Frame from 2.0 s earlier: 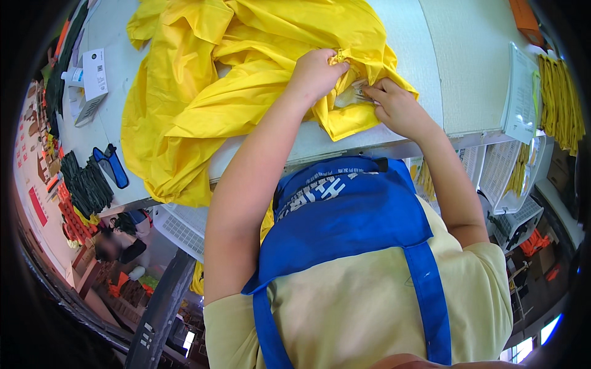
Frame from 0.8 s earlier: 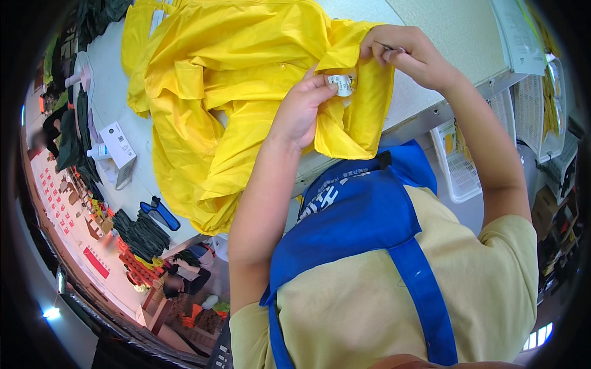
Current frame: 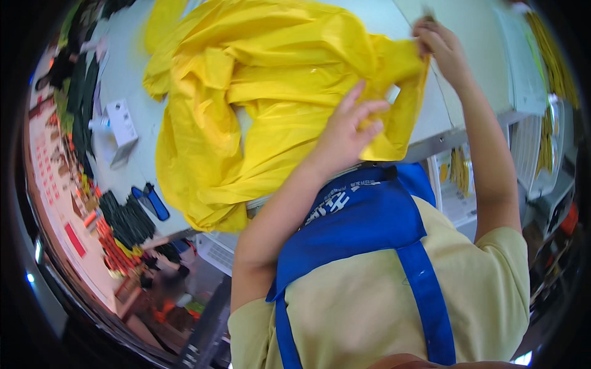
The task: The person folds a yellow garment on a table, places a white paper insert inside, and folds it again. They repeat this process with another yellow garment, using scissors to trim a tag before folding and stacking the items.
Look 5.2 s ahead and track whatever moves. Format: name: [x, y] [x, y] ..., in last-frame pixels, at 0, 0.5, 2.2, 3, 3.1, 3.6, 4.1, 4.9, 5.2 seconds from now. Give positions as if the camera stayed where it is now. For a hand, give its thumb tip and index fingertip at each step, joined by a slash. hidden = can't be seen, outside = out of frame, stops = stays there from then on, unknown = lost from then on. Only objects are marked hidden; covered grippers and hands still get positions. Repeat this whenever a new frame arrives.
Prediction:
yellow raincoat: [277, 97] [271, 122] [271, 124] [253, 122] [268, 137] [308, 119] [235, 153] [274, 131] [328, 91]
small thread snips: [428, 18] [453, 27] stops
left hand: [374, 128]/[380, 110] [248, 210]/[216, 219] [217, 216]/[206, 207] [217, 232]/[210, 225] [245, 240]/[238, 227] [228, 226]/[214, 227] [164, 230]/[161, 224] [218, 235]/[212, 230] [243, 238]/[242, 231]
right hand: [422, 33]/[415, 34] [347, 158]/[325, 135] [443, 88]/[455, 87] unknown

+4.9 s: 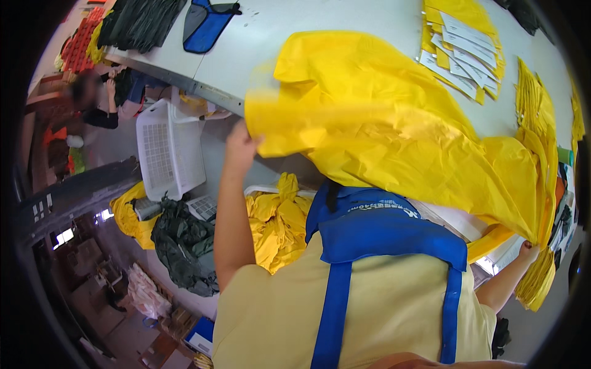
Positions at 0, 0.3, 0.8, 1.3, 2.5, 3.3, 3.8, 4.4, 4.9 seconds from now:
yellow raincoat: [406, 134] [402, 139] [402, 144] [462, 113] [426, 86] [461, 86] [466, 80] [435, 104] [454, 113]
left hand: [266, 137]/[267, 125] [274, 167]/[274, 158] [280, 186]/[281, 181] outside [314, 41]/[313, 25] [486, 78]/[482, 80] [537, 164]/[542, 146] [401, 168]/[411, 142] [389, 169]/[403, 143]

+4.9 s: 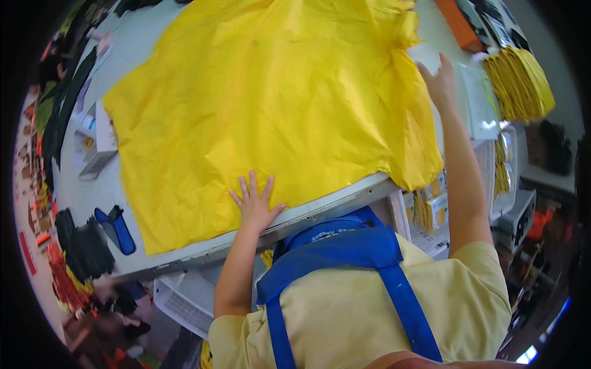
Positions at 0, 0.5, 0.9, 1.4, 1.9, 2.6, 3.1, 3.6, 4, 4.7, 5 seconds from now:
yellow raincoat: [277, 106] [270, 119] [256, 103] [247, 73] [241, 82] [285, 110] [291, 121] [305, 121] [306, 110] [303, 123] [291, 129]
left hand: [284, 207]/[271, 179] [258, 190]/[248, 172] [127, 116]/[121, 123] [90, 153]/[90, 158] [89, 115]/[82, 119] [214, 142]/[201, 125] [334, 175]/[338, 147] [393, 200]/[398, 175] [328, 182]/[325, 161] [227, 207]/[205, 210] [233, 212]/[227, 214]
right hand: [423, 66]/[443, 55] [461, 41]/[463, 32] [404, 2]/outside outside outside [403, 84]/[417, 70] [412, 195]/[399, 194] [391, 192]/[387, 179] [442, 106]/[437, 91] [432, 73]/[429, 64] [380, 117]/[375, 100]

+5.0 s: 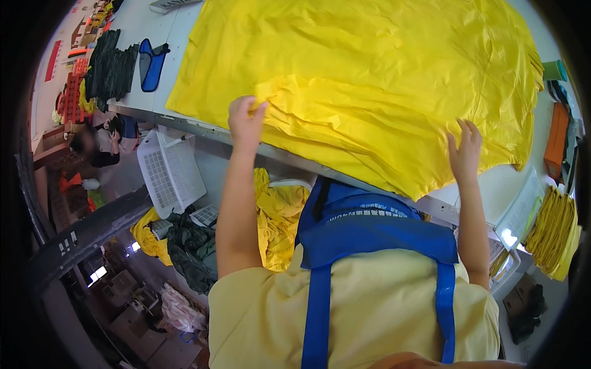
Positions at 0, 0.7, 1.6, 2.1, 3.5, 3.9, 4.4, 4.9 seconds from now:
yellow raincoat: [369, 83] [324, 92] [337, 65] [313, 51] [318, 83] [356, 80] [368, 85] [346, 89]
left hand: [267, 106]/[260, 104] [273, 159]/[270, 164] [260, 74]/[253, 67] [222, 61]/[212, 50] [159, 115]/[158, 111] [258, 42]/[248, 28] [330, 84]/[332, 62] [439, 74]/[442, 55]
right hand: [448, 137]/[456, 120] [350, 139]/[352, 111] [400, 162]/[404, 141] [406, 166]/[413, 146] [476, 204]/[479, 195] [474, 92]/[481, 94] [460, 111]/[467, 110] [487, 15]/[492, 17]

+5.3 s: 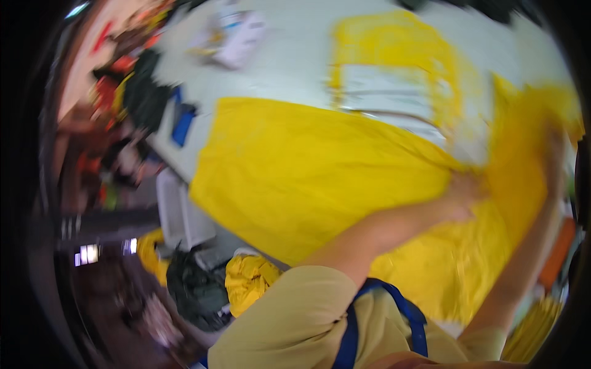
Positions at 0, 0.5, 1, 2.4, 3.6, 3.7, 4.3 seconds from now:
yellow raincoat: [369, 189] [387, 216] [401, 219] [330, 225] [341, 196] [342, 195] [349, 199]
left hand: [475, 222]/[490, 197] [402, 241]/[413, 227] [475, 162]/[468, 153] [366, 260]/[374, 260] [300, 143]/[298, 137] [304, 137]/[301, 132] [315, 113]/[320, 104]
right hand: [515, 136]/[511, 120] [476, 265]/[491, 243] [494, 267]/[494, 263] [406, 213]/[418, 211] [476, 152]/[479, 154] [477, 153]/[479, 154] [487, 172]/[486, 162]

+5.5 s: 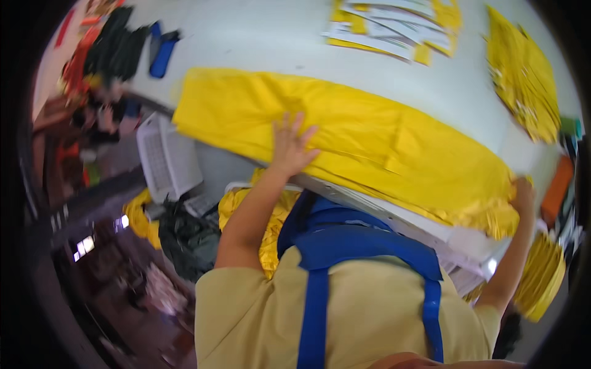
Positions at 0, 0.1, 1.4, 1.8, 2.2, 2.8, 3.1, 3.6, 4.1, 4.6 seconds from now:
yellow raincoat: [351, 138] [338, 134] [293, 127] [293, 127] [293, 127] [325, 131] [246, 191] [457, 178] [485, 202] [425, 150]
left hand: [306, 150]/[302, 126] [307, 150]/[303, 126] [298, 136]/[286, 105] [256, 115]/[245, 95] [235, 94]/[229, 76] [182, 122]/[185, 115] [81, 124]/[84, 105] [539, 217]/[539, 211] [372, 197]/[390, 170] [302, 164]/[319, 140]
right hand: [506, 186]/[507, 171] [506, 186]/[510, 164] [366, 190]/[353, 176] [338, 153]/[342, 130] unknown

